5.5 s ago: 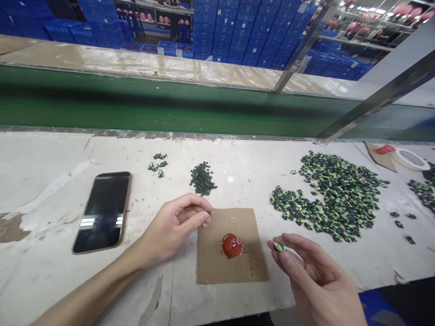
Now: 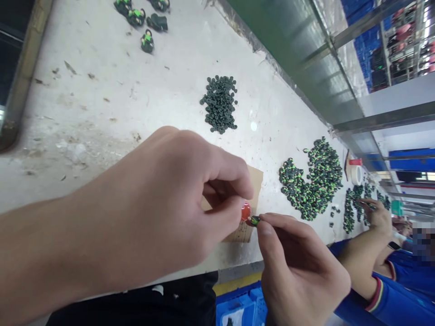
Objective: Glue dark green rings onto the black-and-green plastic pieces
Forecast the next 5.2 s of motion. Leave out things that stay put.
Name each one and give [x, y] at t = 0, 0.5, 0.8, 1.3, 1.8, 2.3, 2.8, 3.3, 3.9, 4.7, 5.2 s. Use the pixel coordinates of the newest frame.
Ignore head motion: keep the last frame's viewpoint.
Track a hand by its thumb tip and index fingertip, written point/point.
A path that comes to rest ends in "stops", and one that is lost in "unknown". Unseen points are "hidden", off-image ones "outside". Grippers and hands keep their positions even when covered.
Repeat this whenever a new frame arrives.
black-and-green plastic piece: [254, 220] [261, 221] [280, 227] [297, 239] [251, 215] [300, 269] [296, 259] [286, 253] [278, 249] [288, 258] [284, 258]
small dark green ring: hidden hidden hidden hidden hidden [274, 242] [279, 247] [278, 247] [270, 243] [274, 251] [269, 251]
right hand: [258, 220]/[260, 222] [266, 219]/[264, 220] [283, 222]/[275, 222] [296, 231]/[293, 243] [252, 219]/[249, 218] [299, 257]/[301, 266] [291, 247]/[319, 261] [283, 247]/[308, 261] [276, 248]/[293, 266] [291, 253]/[312, 261] [284, 251]/[307, 266]

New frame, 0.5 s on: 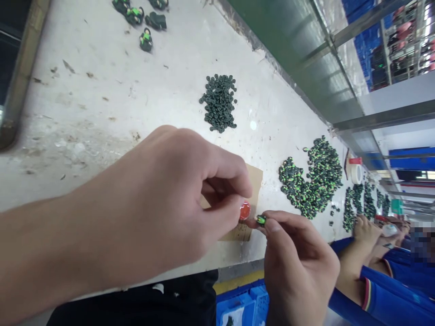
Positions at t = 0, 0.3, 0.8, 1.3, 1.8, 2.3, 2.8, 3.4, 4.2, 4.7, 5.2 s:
black-and-green plastic piece: [261, 220] [280, 225] [297, 237] [251, 214] [300, 267] [296, 256] [285, 251] [278, 247] [287, 256] [283, 256] [277, 253]
small dark green ring: hidden hidden hidden hidden [274, 241] [279, 245] [278, 246] [270, 242] [274, 249] [269, 249] [265, 247]
right hand: [266, 217]/[264, 218] [283, 220]/[274, 220] [296, 229]/[293, 242] [252, 218]/[248, 217] [299, 255]/[300, 264] [291, 245]/[319, 259] [282, 245]/[307, 259] [276, 246]/[292, 264] [290, 251]/[311, 259] [283, 249]/[306, 264] [277, 248]/[294, 255]

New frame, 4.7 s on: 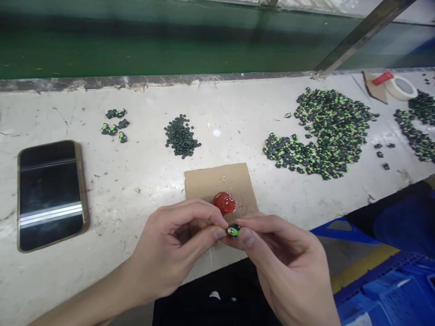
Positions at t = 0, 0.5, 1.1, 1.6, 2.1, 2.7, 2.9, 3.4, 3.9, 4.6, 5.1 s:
black-and-green plastic piece: [234, 231] [233, 231] [231, 237] [230, 239] [230, 239] [231, 242] [230, 240] [229, 241] [234, 240] stops
small dark green ring: [227, 230] [227, 230] [228, 227] [228, 228] [228, 231] [228, 234] [228, 232] [227, 233] [229, 236] stops
left hand: [224, 226]/[228, 238] [223, 225]/[226, 238] [225, 227]/[232, 235] [224, 228]/[230, 234] [220, 235]/[228, 243] [220, 239]/[230, 249] [220, 238]/[226, 247] [221, 236]/[229, 244] [227, 237]/[238, 243] [228, 237]/[237, 248] [226, 235]/[235, 244]
right hand: [236, 227]/[236, 231] [237, 227]/[235, 228] [238, 234]/[233, 226] [236, 240]/[232, 227] [228, 241]/[230, 230] [225, 245]/[230, 238] [224, 244]/[230, 238] [225, 243]/[228, 239] [231, 241]/[229, 235] [227, 247]/[226, 235] [225, 244]/[227, 241]

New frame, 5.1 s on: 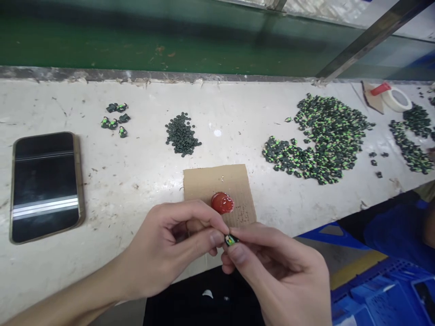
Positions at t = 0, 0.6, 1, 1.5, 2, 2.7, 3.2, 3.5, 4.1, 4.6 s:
black-and-green plastic piece: [230, 240] [233, 237] [231, 243] [232, 250] [234, 249] [233, 262] [224, 255] [230, 256] [235, 261] [235, 262]
left hand: [224, 234]/[232, 243] [226, 239]/[239, 234] [225, 244]/[234, 249] [228, 252]/[233, 253] [232, 271]/[239, 252] [232, 276]/[235, 268] [217, 253]/[222, 261] [218, 254]/[227, 266] [220, 260]/[227, 272] [218, 260]/[226, 269]
right hand: [222, 243]/[224, 240] [220, 246]/[234, 236] [242, 241]/[238, 240] [235, 243]/[237, 257] unknown

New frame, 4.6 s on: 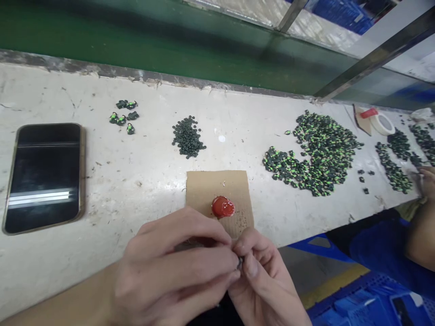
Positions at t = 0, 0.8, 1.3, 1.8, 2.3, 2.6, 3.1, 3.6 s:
black-and-green plastic piece: [240, 263] [236, 261] [231, 250] [234, 261] [237, 264] [234, 265] [230, 266] [228, 253]
left hand: [224, 260]/[230, 270] [241, 265]/[241, 259] [227, 255]/[226, 258] [235, 276]/[232, 271] [219, 279]/[230, 276] [258, 286]/[245, 248] [236, 268]/[234, 258] [222, 256]/[229, 253]
right hand: [248, 256]/[242, 252] [248, 254]/[249, 250] [241, 247]/[235, 243] [239, 245]/[231, 235] [237, 247]/[231, 242] [239, 254]/[236, 247] [231, 266]/[240, 254] [223, 259]/[239, 248]

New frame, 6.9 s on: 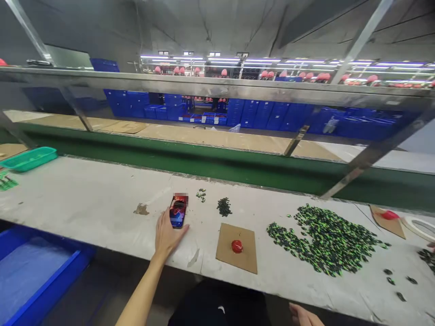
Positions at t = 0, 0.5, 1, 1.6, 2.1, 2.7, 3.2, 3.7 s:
black-and-green plastic piece: hidden hidden hidden hidden hidden [271, 242] [254, 244] [253, 246]
small dark green ring: hidden hidden hidden hidden [231, 206] [231, 215] [233, 220] [232, 222]

